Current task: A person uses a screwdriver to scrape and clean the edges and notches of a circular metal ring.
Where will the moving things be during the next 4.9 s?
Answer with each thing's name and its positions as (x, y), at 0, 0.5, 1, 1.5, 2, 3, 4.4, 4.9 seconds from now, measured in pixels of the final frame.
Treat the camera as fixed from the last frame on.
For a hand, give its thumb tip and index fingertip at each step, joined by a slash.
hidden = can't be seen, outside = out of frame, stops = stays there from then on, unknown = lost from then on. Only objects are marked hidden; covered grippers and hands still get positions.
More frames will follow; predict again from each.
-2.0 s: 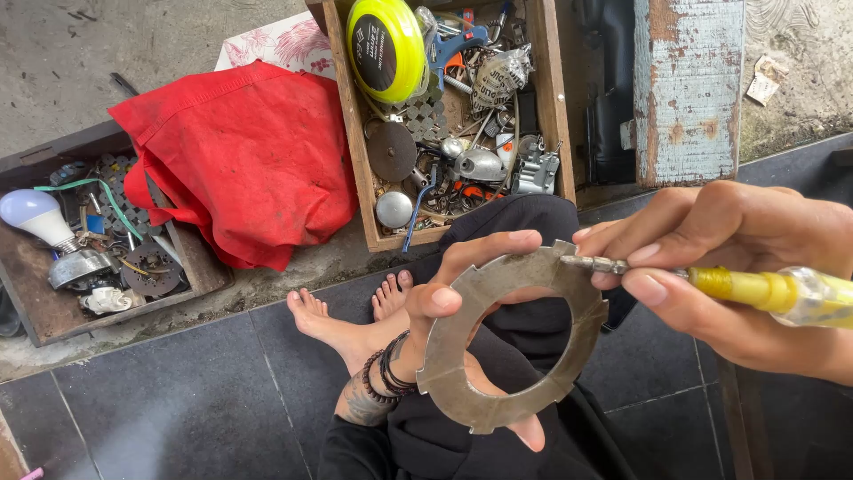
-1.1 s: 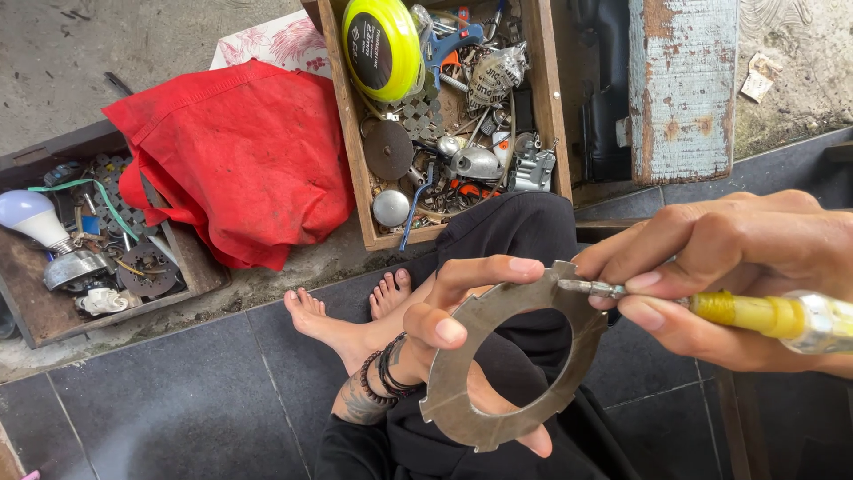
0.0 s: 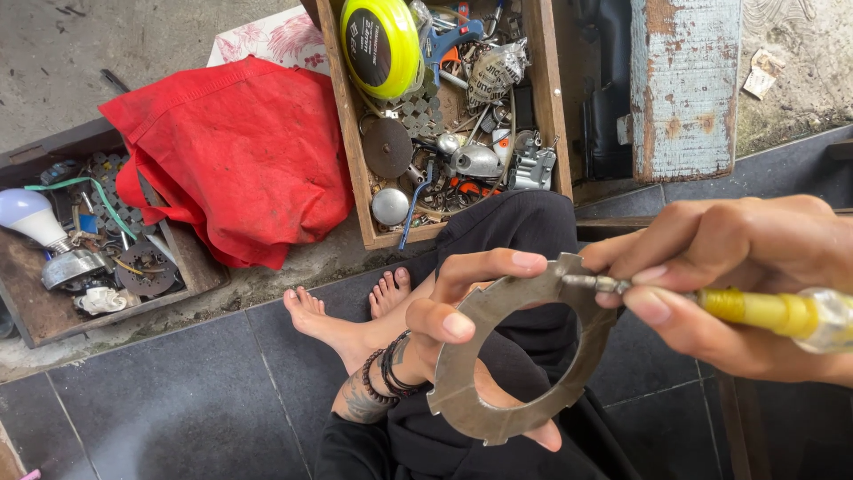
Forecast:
yellow-handled screwdriver: (733, 305) (736, 310) (737, 309) (732, 323) (740, 315) (734, 316) (735, 305) (733, 301)
right hand: (645, 311)/(702, 302) (638, 313)/(699, 305) (638, 308)/(703, 305) (636, 329)/(706, 318) (642, 309)/(716, 306) (638, 314)/(698, 308) (640, 299)/(710, 299) (638, 295)/(695, 294)

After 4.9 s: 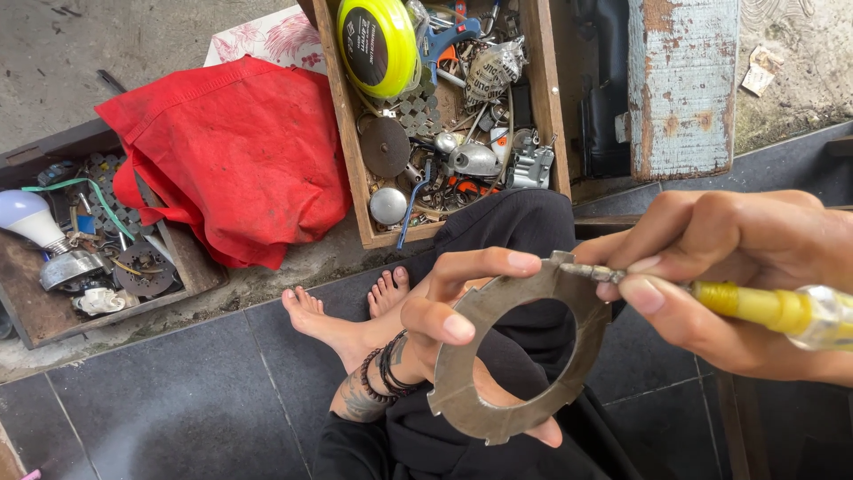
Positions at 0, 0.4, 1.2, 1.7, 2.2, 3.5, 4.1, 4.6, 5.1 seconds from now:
notched metal ring: (520, 348) (520, 351) (498, 325) (485, 341) (484, 337) (493, 308) (554, 326) (557, 322) (540, 280)
yellow-handled screwdriver: (730, 299) (723, 313) (736, 297) (745, 259) (719, 295) (702, 361) (684, 401) (681, 392) (679, 351)
left hand: (565, 426)/(471, 327) (558, 429)/(464, 333) (555, 440)/(466, 331) (537, 438)/(415, 295) (512, 375)/(374, 326) (433, 397)/(543, 185) (478, 363)/(619, 266) (481, 352)/(620, 268) (471, 321)/(576, 188)
right hand: (636, 293)/(693, 292) (630, 314)/(689, 311) (646, 292)/(695, 294) (664, 247)/(697, 234) (627, 304)/(650, 297) (589, 351)/(614, 327) (594, 375)/(592, 362) (582, 406)/(576, 346) (636, 371)/(562, 312)

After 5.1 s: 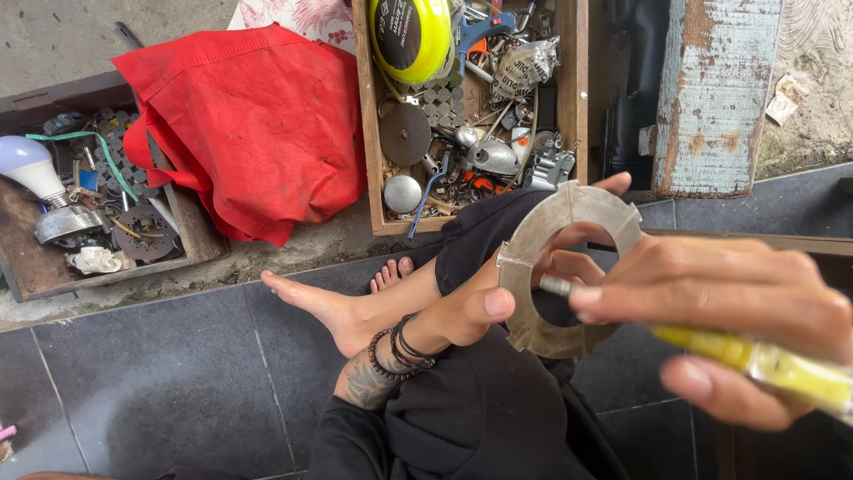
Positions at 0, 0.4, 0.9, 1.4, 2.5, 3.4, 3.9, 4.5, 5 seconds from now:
notched metal ring: (569, 271) (566, 275) (569, 281) (568, 291) (581, 325) (571, 323) (560, 323) (559, 335) (554, 320)
yellow-handled screwdriver: (713, 347) (692, 389) (694, 358) (697, 371) (702, 366) (698, 386) (705, 375) (721, 355) (724, 352)
left hand: (504, 302)/(607, 185) (493, 302)/(612, 193) (494, 307)/(613, 194) (476, 300)/(620, 200) (493, 356)/(620, 262) (492, 357)/(633, 253) (499, 307)/(629, 252) (490, 325)/(621, 258) (474, 324)/(618, 244)
right hand: (667, 364)/(592, 303) (624, 464)/(591, 345) (620, 347)/(632, 311) (626, 354)/(647, 341) (642, 349)/(661, 334) (637, 379)/(610, 357) (635, 348)/(616, 336) (659, 378)/(642, 328) (644, 374)/(661, 335)

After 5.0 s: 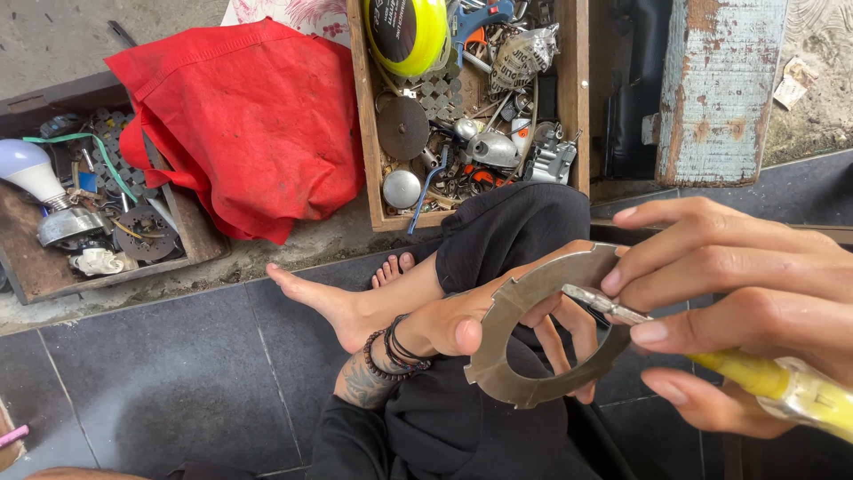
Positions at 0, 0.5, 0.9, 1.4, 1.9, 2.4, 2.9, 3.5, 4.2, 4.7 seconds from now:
notched metal ring: (552, 327) (536, 319) (523, 316) (523, 329) (525, 330) (532, 335) (534, 337) (535, 341) (539, 342) (540, 337)
yellow-handled screwdriver: (728, 364) (748, 339) (732, 340) (740, 355) (738, 364) (740, 362) (740, 361) (748, 363) (748, 354) (749, 348)
left hand: (468, 333)/(619, 246) (466, 258)/(598, 212) (442, 318)/(616, 260) (421, 333)/(606, 284) (423, 343)/(606, 271) (438, 357)/(603, 267) (442, 361)/(599, 260) (444, 363)/(601, 272) (448, 360)/(603, 287) (447, 361)/(602, 270)
right hand: (644, 383)/(662, 345) (681, 332)/(693, 329) (668, 323)/(676, 316) (682, 344)/(692, 345) (684, 348)/(693, 350) (680, 347)/(693, 350) (679, 342)/(699, 347) (690, 350)/(714, 339) (696, 339)/(719, 330) (702, 336)/(724, 322)

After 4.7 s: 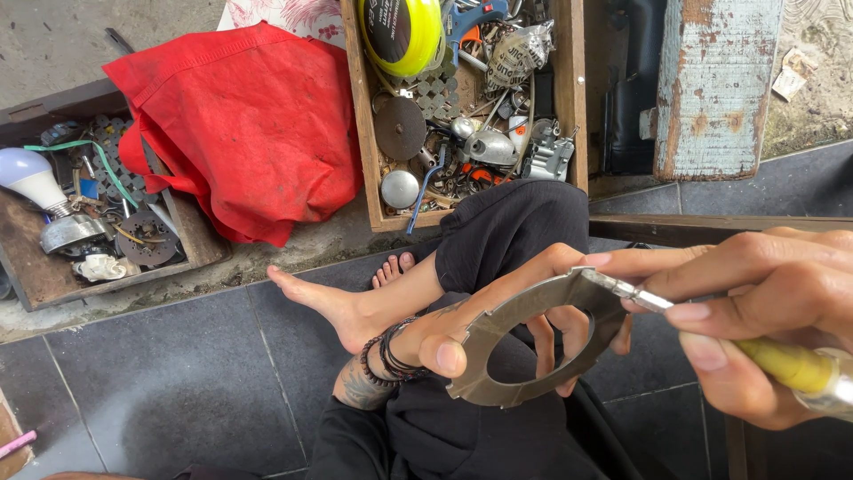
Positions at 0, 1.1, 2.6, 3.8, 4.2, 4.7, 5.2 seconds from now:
yellow-handled screwdriver: (752, 347) (748, 351) (740, 354) (737, 351) (728, 361) (735, 350) (737, 351)
left hand: (444, 363)/(601, 269) (450, 367)/(610, 287) (449, 354)/(606, 272) (458, 359)/(601, 246) (451, 358)/(600, 249) (444, 360)/(598, 258) (442, 359)/(596, 251)
right hand: (704, 335)/(725, 321) (691, 341)/(720, 326) (666, 345)/(705, 338) (662, 341)/(701, 335) (663, 346)/(677, 347) (674, 342)/(694, 336) (678, 337)/(703, 339)

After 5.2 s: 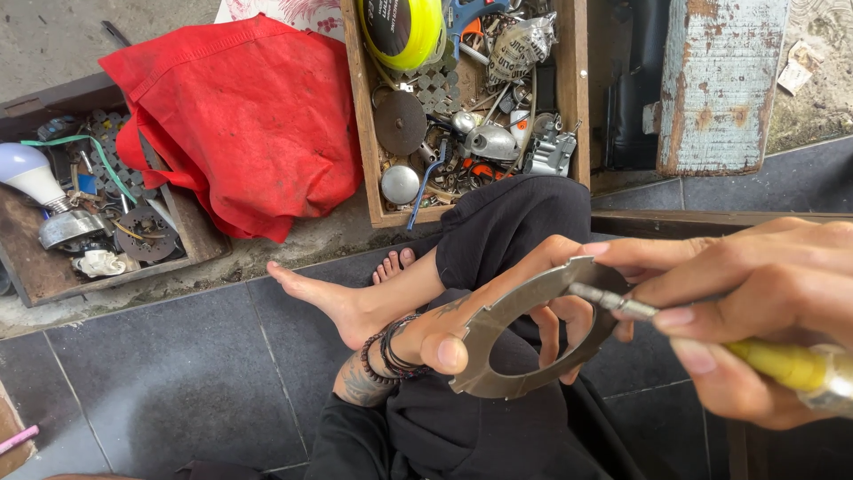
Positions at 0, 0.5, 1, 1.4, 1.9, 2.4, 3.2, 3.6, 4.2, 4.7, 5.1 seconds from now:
notched metal ring: (540, 328) (538, 331) (541, 333) (539, 339) (543, 339) (543, 343) (539, 329) (541, 338) (540, 334) (532, 283) (526, 305)
yellow-handled screwdriver: (744, 351) (736, 360) (743, 353) (737, 367) (746, 359) (741, 368) (740, 350) (741, 360) (750, 346) (765, 241) (757, 262)
left hand: (442, 359)/(599, 248) (445, 362)/(596, 266) (445, 365)/(602, 248) (445, 376)/(604, 262) (438, 377)/(604, 257) (450, 375)/(604, 278) (442, 363)/(595, 267) (450, 380)/(601, 265) (440, 365)/(601, 249) (445, 324)/(607, 198) (438, 398)/(534, 199)
right hand: (683, 335)/(709, 338) (670, 345)/(692, 345) (683, 337)/(704, 339) (677, 351)/(697, 355) (692, 344)/(713, 341) (685, 352)/(698, 358) (672, 345)/(708, 339) (683, 344)/(703, 350) (684, 335)/(715, 332) (730, 248)/(726, 208) (711, 268)/(711, 237)

